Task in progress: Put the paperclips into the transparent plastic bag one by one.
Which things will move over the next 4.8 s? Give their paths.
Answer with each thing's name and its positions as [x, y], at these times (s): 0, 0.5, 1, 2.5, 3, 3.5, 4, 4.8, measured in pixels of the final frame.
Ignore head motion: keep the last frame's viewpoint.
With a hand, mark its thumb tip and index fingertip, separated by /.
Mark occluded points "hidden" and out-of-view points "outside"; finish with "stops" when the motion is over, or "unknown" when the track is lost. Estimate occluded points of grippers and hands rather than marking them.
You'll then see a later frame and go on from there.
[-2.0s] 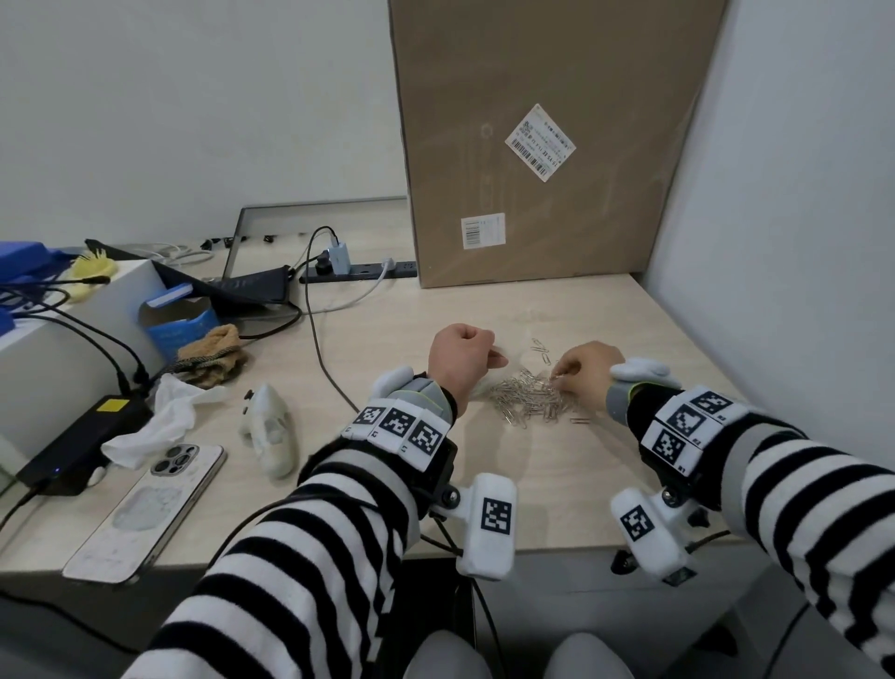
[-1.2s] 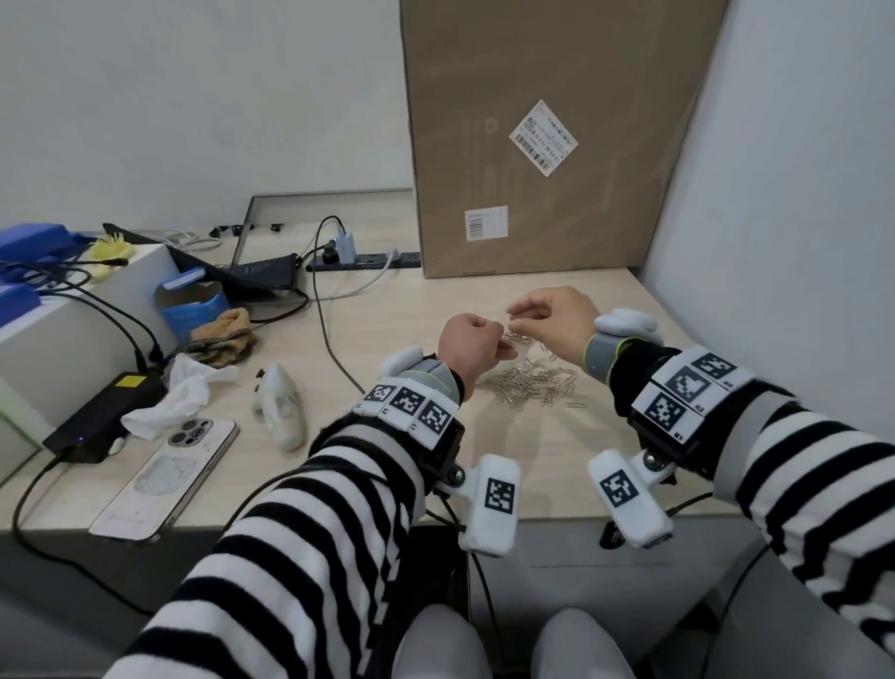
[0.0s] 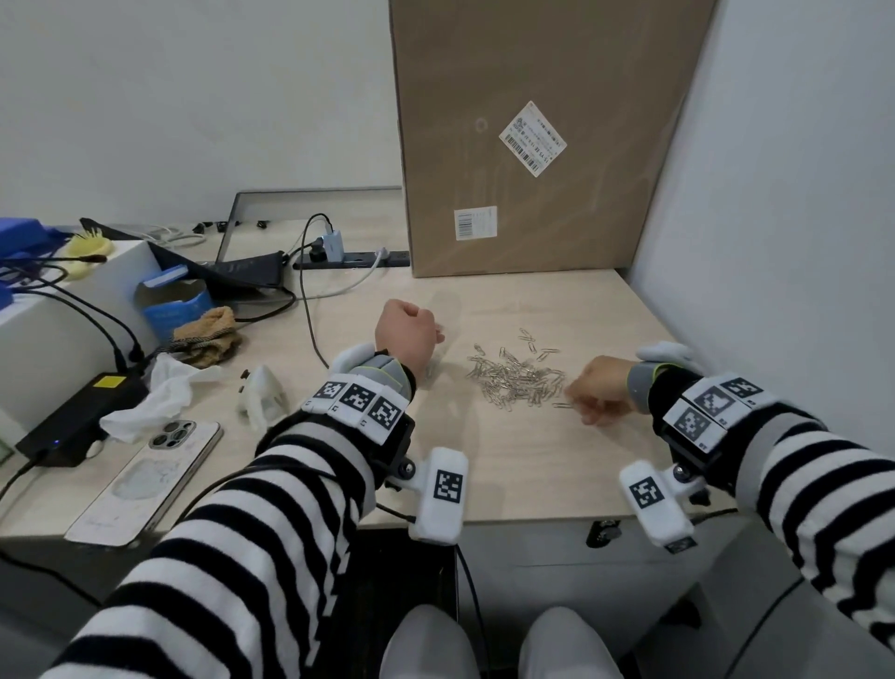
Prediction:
transparent plastic bag: [431, 361] [439, 344] [435, 342] [440, 346] stops
left hand: [414, 316]/[419, 315] [424, 360]/[444, 356] [418, 360]/[439, 356] [424, 362]/[444, 359] [425, 363]/[443, 360] [429, 364]/[448, 366] stops
right hand: [572, 395]/[579, 408] [530, 355]/[522, 358] [473, 373]/[474, 359] [501, 353]/[517, 338] [538, 371]/[559, 358] [536, 351]/[556, 339] [546, 338]/[547, 364] [511, 398]/[516, 370]

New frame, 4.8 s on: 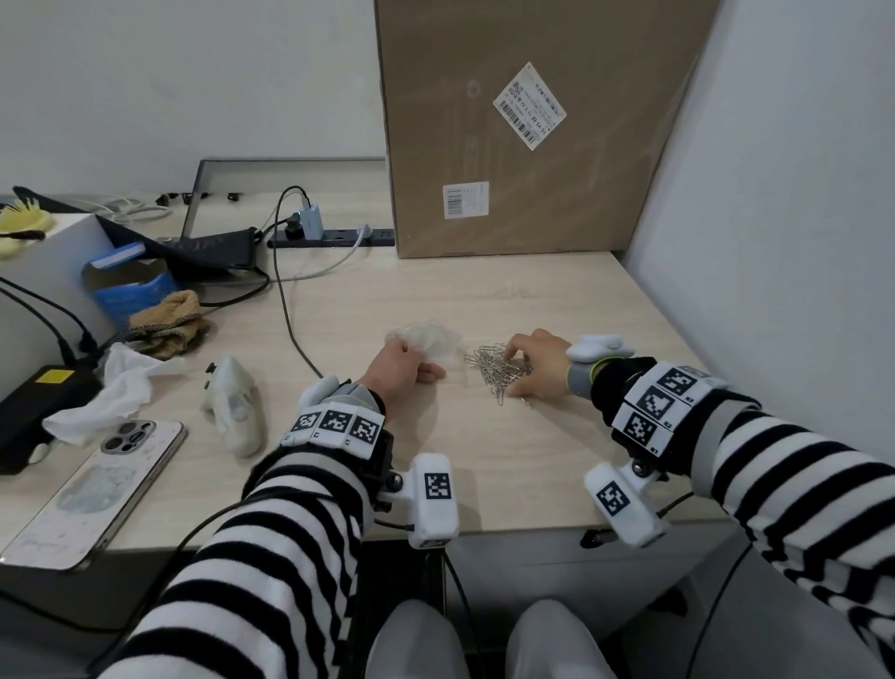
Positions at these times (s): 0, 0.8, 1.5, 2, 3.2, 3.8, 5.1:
transparent plastic bag: [427, 340] [447, 358] [446, 358] [429, 342] [417, 346] [421, 347] [455, 371]
small pinch of paperclips: hidden [518, 321] [465, 305] hidden hidden hidden hidden
left hand: [414, 358]/[437, 357] [444, 325]/[449, 329] [449, 310]/[454, 313] [432, 288]/[437, 286] [420, 363]/[419, 359] [417, 362]/[429, 359] [464, 332]/[473, 344]
right hand: [504, 392]/[508, 361] [516, 321]/[519, 320] [463, 288]/[471, 301] [463, 300]/[483, 290] [499, 343]/[507, 349] [499, 378]/[500, 367] [490, 308]/[487, 295]

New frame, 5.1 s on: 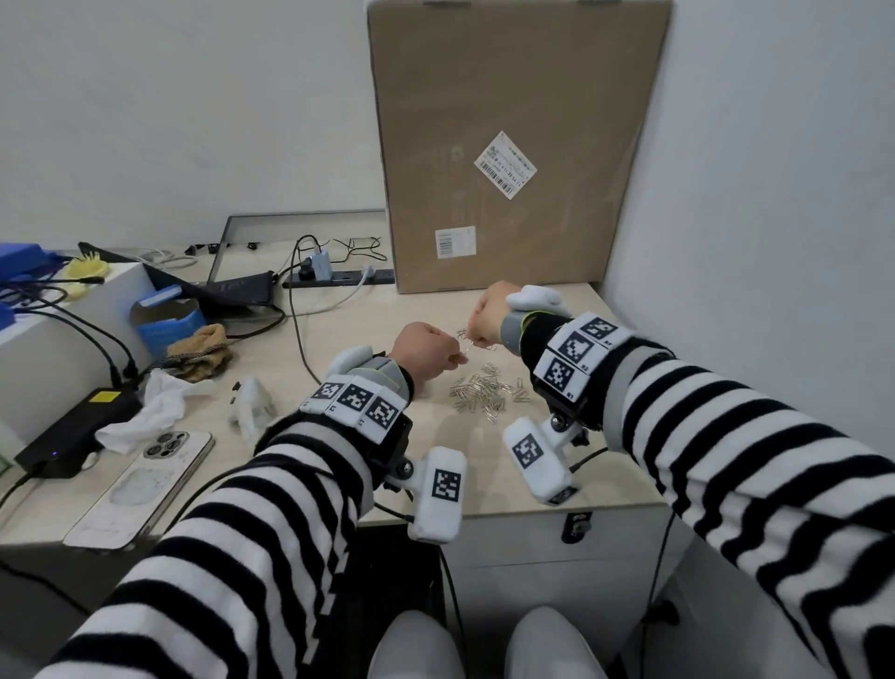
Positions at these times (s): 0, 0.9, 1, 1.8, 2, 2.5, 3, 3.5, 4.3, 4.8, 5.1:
transparent plastic bag: [442, 381] [437, 377] [437, 375] [395, 379] [429, 363] [429, 361] [425, 359] [426, 365] stops
pile of metal paperclips: [484, 392] [484, 392] [484, 392] [484, 392] [473, 385] [464, 392] [458, 391] [492, 368] [486, 368] [509, 379] [503, 381]
left hand: [449, 348]/[456, 357] [438, 338]/[444, 340] [438, 336]/[443, 337] [382, 320]/[385, 315] [412, 356]/[414, 353] [410, 379]/[417, 382] [413, 370]/[412, 369] [415, 375]/[411, 372] [414, 374]/[410, 380] stops
right hand: [469, 327]/[467, 316] [463, 320]/[454, 310] [473, 313]/[473, 306] [512, 394]/[524, 400] [481, 409]/[487, 416] [458, 383]/[457, 362] [461, 402]/[461, 364] [482, 406]/[486, 369] [474, 377]/[485, 352] [507, 398]/[512, 356] [509, 397]/[508, 374]

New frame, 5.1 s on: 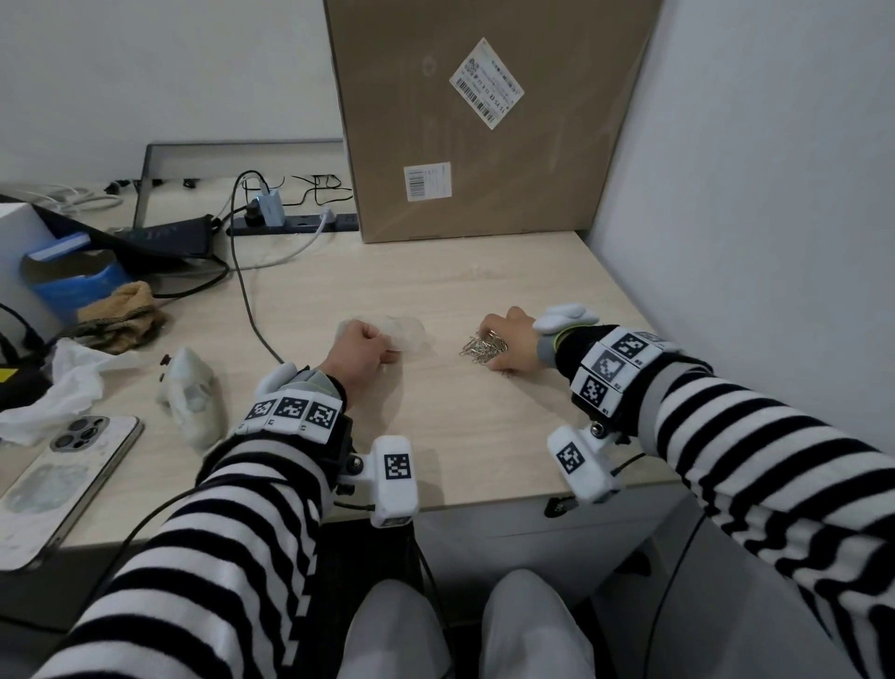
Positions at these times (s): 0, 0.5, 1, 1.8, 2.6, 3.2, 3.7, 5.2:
transparent plastic bag: [400, 333] [403, 335] [412, 332] [436, 352] [435, 359] [441, 357] [441, 358] [424, 353]
small pinch of paperclips: hidden hidden [495, 307] [461, 294] hidden hidden hidden hidden
left hand: [385, 340]/[381, 348] [388, 341]/[389, 349] [417, 298]/[413, 303] [448, 299]/[451, 306] [417, 318]/[416, 321] [429, 331]/[428, 335] [440, 312]/[440, 316] [422, 278]/[429, 279]
right hand: [490, 365]/[488, 338] [504, 337]/[501, 334] [500, 303]/[499, 306] [473, 276]/[459, 287] [500, 378]/[520, 332] [504, 357]/[503, 344] [503, 341]/[505, 346] [465, 292]/[466, 297]

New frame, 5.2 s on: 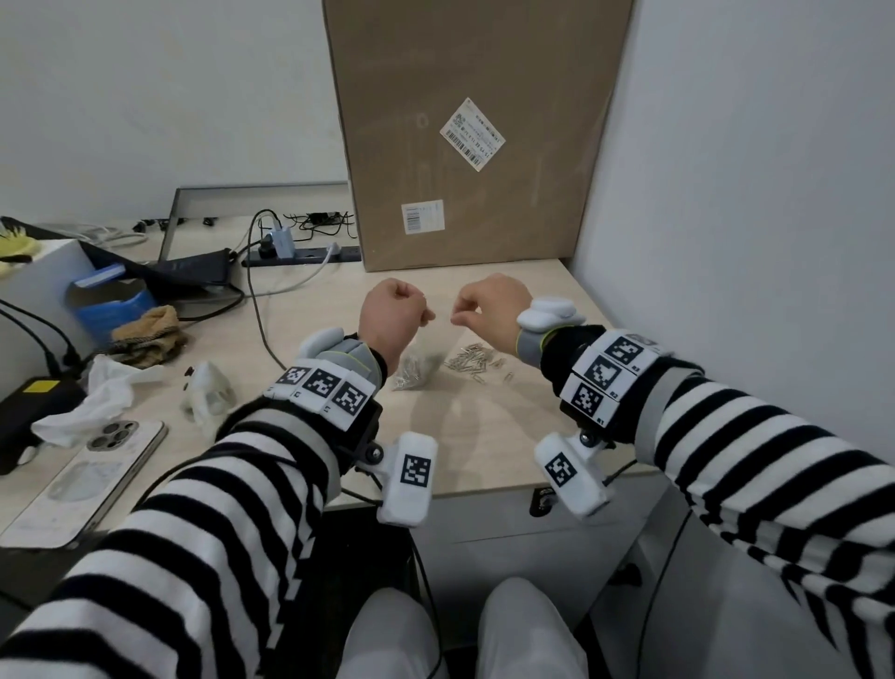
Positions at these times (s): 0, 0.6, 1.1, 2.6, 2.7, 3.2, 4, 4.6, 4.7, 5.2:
transparent plastic bag: [417, 361] [375, 359] [418, 355] [410, 352] [409, 351] [410, 350] [410, 350] [425, 340] [423, 345] [433, 353]
pile of metal paperclips: [477, 361] [477, 361] [460, 361] [493, 371] [491, 371] [483, 372] [475, 377] [485, 378] stops
small pinch of paperclips: hidden hidden hidden hidden hidden hidden hidden [474, 340] [465, 327] [434, 329]
left hand: [415, 297]/[420, 297] [371, 296]/[376, 289] [407, 366]/[417, 376] [399, 358]/[415, 362] [397, 358]/[412, 362] [398, 358]/[412, 358] [397, 359]/[411, 362] [408, 340]/[409, 343] [416, 332]/[418, 338] [419, 336]/[424, 341]
right hand: [452, 308]/[453, 313] [496, 313]/[488, 310] [453, 370]/[453, 344] [503, 362]/[516, 344] [499, 362]/[507, 349] [478, 350]/[505, 340] [479, 376]/[482, 366] [475, 344]/[480, 347] [465, 333]/[471, 332] [436, 324]/[434, 333]

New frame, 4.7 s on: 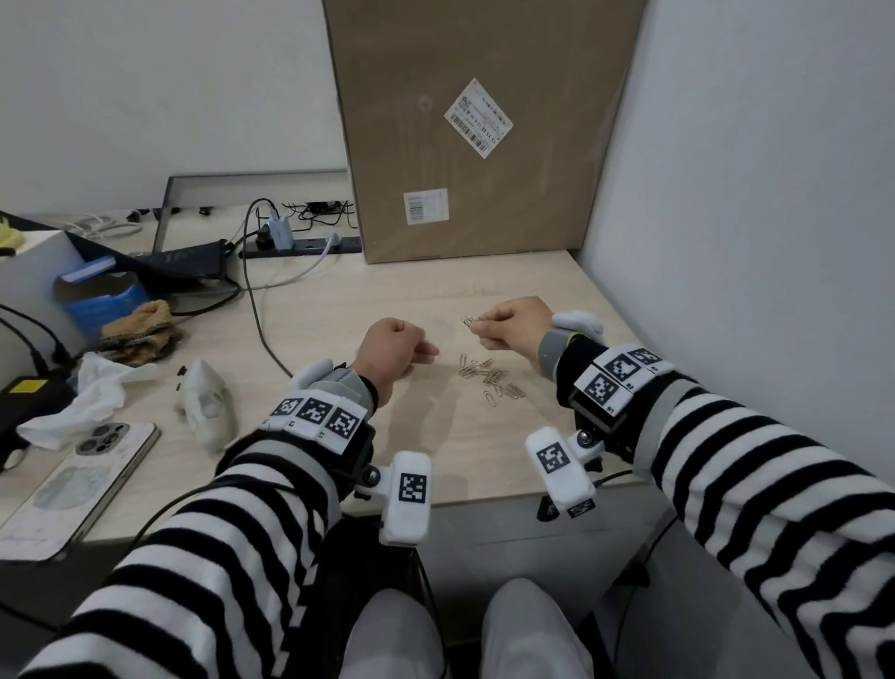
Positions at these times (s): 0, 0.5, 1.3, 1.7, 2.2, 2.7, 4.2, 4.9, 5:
pile of metal paperclips: [491, 378] [491, 378] [468, 369] [480, 384] [494, 387] [494, 387] [457, 365] stops
small pinch of paperclips: [470, 323] [437, 326] hidden hidden hidden hidden hidden hidden hidden
small pinch of paperclips: hidden hidden hidden hidden [489, 332] [432, 336] hidden hidden hidden
metal paperclip: hidden hidden hidden hidden hidden hidden hidden [468, 354] [463, 334]
left hand: [418, 329]/[421, 336] [421, 334]/[427, 339] [415, 361]/[431, 361] [413, 361]/[426, 360] [429, 353]/[429, 356] [415, 337]/[434, 342] [406, 358]/[418, 347] [413, 358]/[427, 358] [414, 354]/[423, 354]
right hand: [469, 329]/[477, 328] [439, 321]/[437, 330] [460, 378]/[458, 359] [482, 366]/[482, 367] [480, 319]/[479, 320] [440, 334]/[434, 331] [471, 364]/[476, 349] [483, 357]/[482, 370] [474, 336]/[472, 344]

